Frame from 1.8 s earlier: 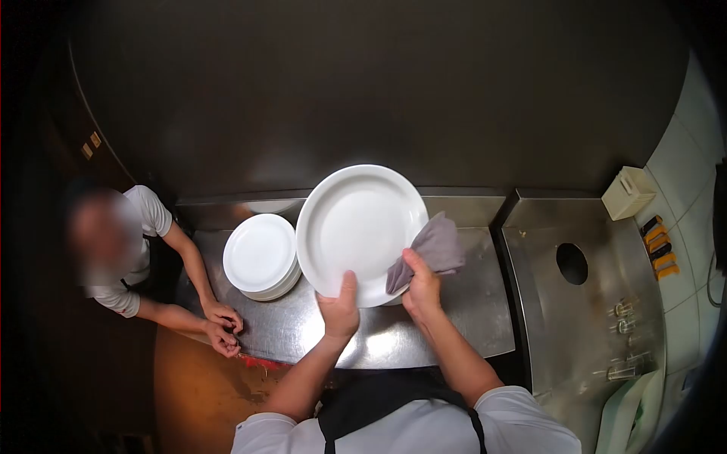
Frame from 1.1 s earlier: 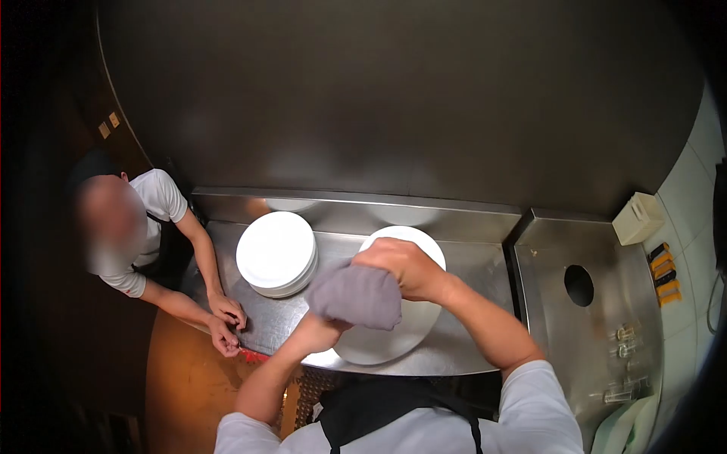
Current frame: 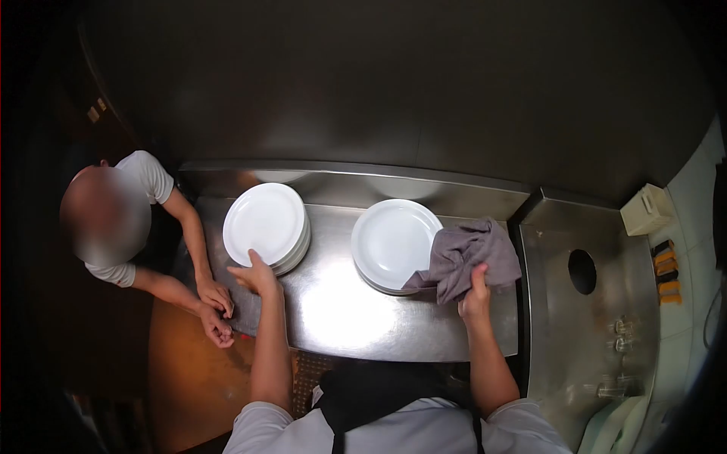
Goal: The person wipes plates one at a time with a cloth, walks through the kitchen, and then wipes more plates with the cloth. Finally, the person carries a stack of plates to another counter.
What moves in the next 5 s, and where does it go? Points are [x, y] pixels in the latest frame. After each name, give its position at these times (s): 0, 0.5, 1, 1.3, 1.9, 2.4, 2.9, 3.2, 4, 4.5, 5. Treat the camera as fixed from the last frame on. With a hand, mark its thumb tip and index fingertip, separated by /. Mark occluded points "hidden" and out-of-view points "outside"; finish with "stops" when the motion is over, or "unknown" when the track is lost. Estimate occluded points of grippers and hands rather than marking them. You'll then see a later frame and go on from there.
gray cloth: [468, 259] [393, 213] [412, 225] [381, 267] [370, 254] [410, 221] [389, 234] [407, 244] [413, 217] [440, 243] [441, 210]
white plate: [396, 244] [396, 244] [396, 244] [396, 244] [396, 244] [396, 244] [396, 244] [396, 244] [396, 244] [396, 244] [414, 221]
left hand: [253, 257]/[226, 266] [410, 293]/[354, 258] [414, 291]/[352, 255] [406, 294]/[377, 262] [406, 298]/[381, 266] [406, 293]/[348, 256] [400, 284]/[363, 259] [408, 294]/[361, 261] [419, 286]/[367, 253] [372, 242]/[363, 231] [386, 211]/[377, 204]
right hand: [477, 266]/[468, 251] [372, 250]/[379, 212] [413, 258]/[412, 220] [395, 301]/[380, 267] [368, 287]/[370, 252] [392, 239]/[416, 214] [360, 267]/[376, 235] [394, 284]/[398, 252] [405, 246]/[410, 212] [437, 267]/[441, 240] [441, 228]/[453, 209]

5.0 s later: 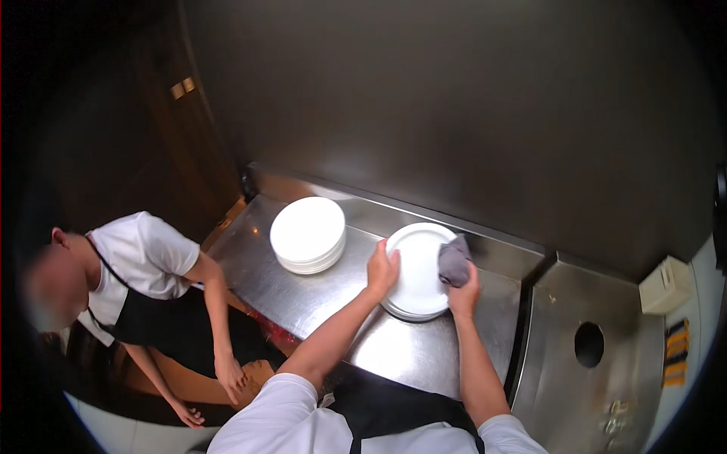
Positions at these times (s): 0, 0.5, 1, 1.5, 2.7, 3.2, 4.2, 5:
gray cloth: [454, 261] [433, 268] [391, 308] [398, 324] [360, 252] [446, 277] [401, 294] [440, 291]
white plate: [421, 269] [404, 291] [355, 296] [369, 275] [351, 298] [293, 238] [307, 230] [307, 230]
left hand: [394, 252]/[387, 242] [415, 265]/[423, 276] [382, 277]/[395, 287] [365, 249]/[369, 259] [323, 302]/[328, 287] [280, 253]/[272, 244] [410, 321]/[386, 287] [417, 321]/[377, 285]
right hand: [450, 281]/[467, 262] [414, 294]/[410, 288] [372, 325]/[371, 303] [382, 325]/[389, 293] [360, 258]/[362, 226] [439, 288]/[458, 275] [399, 323]/[399, 293] [423, 313]/[437, 289]

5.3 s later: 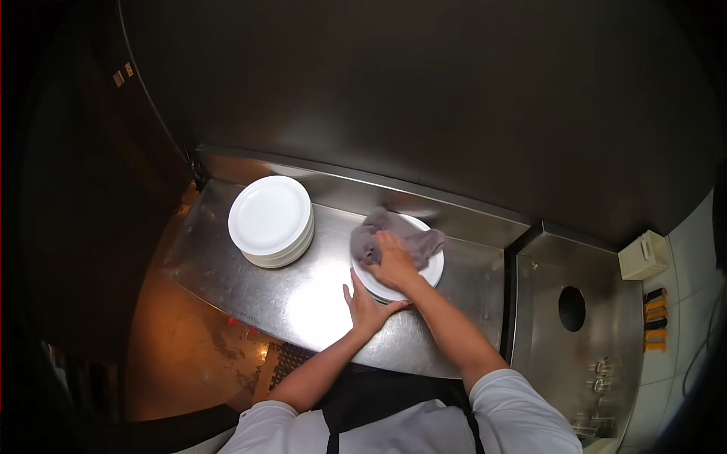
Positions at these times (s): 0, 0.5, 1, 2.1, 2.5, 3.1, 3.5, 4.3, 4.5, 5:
gray cloth: [392, 238] [408, 237] [425, 254] [457, 246] [435, 247] [380, 327] [437, 298] [457, 271] [455, 269] [418, 241]
white plate: [398, 258] [398, 258] [398, 258] [411, 254] [396, 268] [364, 285] [370, 263] [250, 239] [252, 232] [266, 214]
left hand: [404, 307]/[358, 274] [406, 305]/[351, 270] [407, 306]/[352, 270] [379, 232]/[368, 238] [407, 257]/[411, 257] [389, 274]/[394, 278] [330, 227]/[325, 238] [235, 263]/[224, 256] [238, 256]/[225, 251] [374, 302]/[341, 272]
right hand: [363, 263]/[378, 233] [391, 260]/[403, 229] [407, 282]/[420, 252] [452, 259]/[467, 239] [419, 273]/[410, 264] [369, 328]/[367, 302] [412, 311]/[405, 289] [454, 263]/[458, 257] [448, 264]/[452, 256] [395, 258]/[418, 229]

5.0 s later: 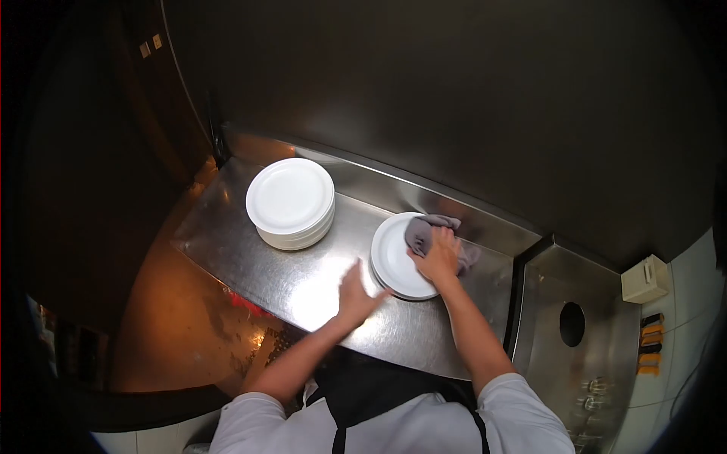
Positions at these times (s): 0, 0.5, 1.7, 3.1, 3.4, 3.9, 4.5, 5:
gray cloth: [435, 238] [438, 259] [480, 233] [463, 236] [450, 231] [432, 207] [438, 238] [347, 290]
white plate: [412, 254] [412, 254] [439, 252] [412, 215] [394, 267] [326, 232] [278, 204] [289, 195]
left hand: [387, 292]/[357, 260] [413, 300]/[368, 261] [393, 231]/[383, 234] [386, 253]/[371, 227] [355, 281]/[361, 250] [293, 242]/[292, 225] [266, 227]/[254, 222] [308, 191]/[269, 184]
right hand: [411, 253]/[436, 227] [429, 291]/[439, 260] [469, 246]/[479, 232] [445, 240]/[458, 225] [440, 244]/[447, 220] [434, 217]/[445, 195] [428, 246]/[445, 229] [343, 298]/[345, 268]

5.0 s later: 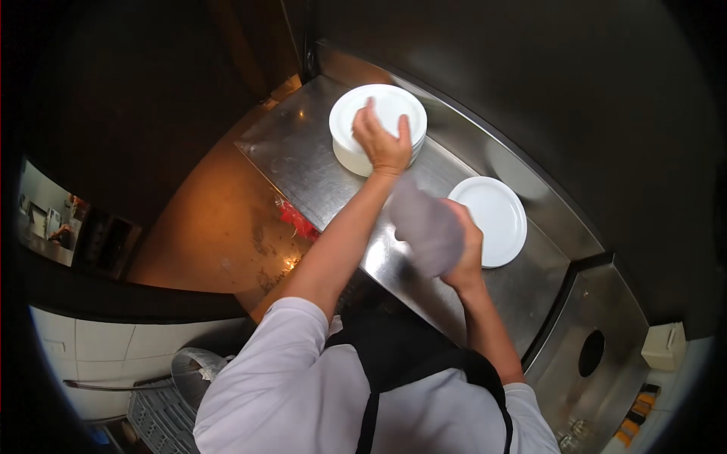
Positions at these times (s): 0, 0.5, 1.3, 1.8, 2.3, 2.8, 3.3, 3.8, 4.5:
gray cloth: [425, 228] [491, 238] [488, 245] [460, 208] [523, 223] [527, 223] [565, 215] [535, 220] [463, 294]
white plate: [487, 221] [487, 221] [487, 221] [487, 221] [484, 221] [493, 218] [500, 234] [469, 260] [463, 232]
left hand: [405, 119]/[367, 99] [451, 145]/[439, 115] [466, 261]/[441, 204] [464, 264]/[453, 206] [458, 212]/[447, 197] [484, 199]/[465, 190] [500, 187]/[488, 200] [493, 208]/[495, 224] [479, 222]/[475, 237]
right hand: [418, 235]/[431, 204] [513, 244]/[504, 217] [483, 272]/[490, 239] [443, 231]/[458, 198] [507, 239]/[532, 226] [512, 236]/[539, 227] [558, 239]/[532, 220] [492, 250]/[496, 227] [458, 284]/[473, 261]

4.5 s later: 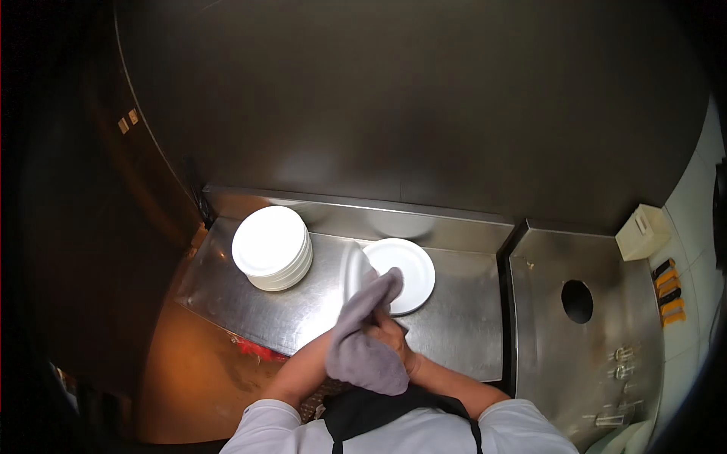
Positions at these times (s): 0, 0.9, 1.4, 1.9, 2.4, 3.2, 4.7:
gray cloth: [366, 340] [448, 263] [365, 296] [403, 260] [411, 282] [413, 242] [389, 267]
white plate: [359, 295] [393, 246] [377, 316] [264, 276] [257, 254] [267, 239] [267, 239]
left hand: [373, 280]/[378, 292] [382, 283]/[372, 264] [358, 320]/[360, 298] [247, 293]/[246, 286] [248, 272]/[240, 270] [384, 314]/[341, 283] [395, 315]/[346, 285]
right hand: [360, 336]/[356, 314] [424, 266]/[423, 258] [381, 293]/[365, 277] [395, 270]/[404, 251] [403, 293]/[412, 270] [414, 267]/[425, 244] [394, 252]/[389, 253]

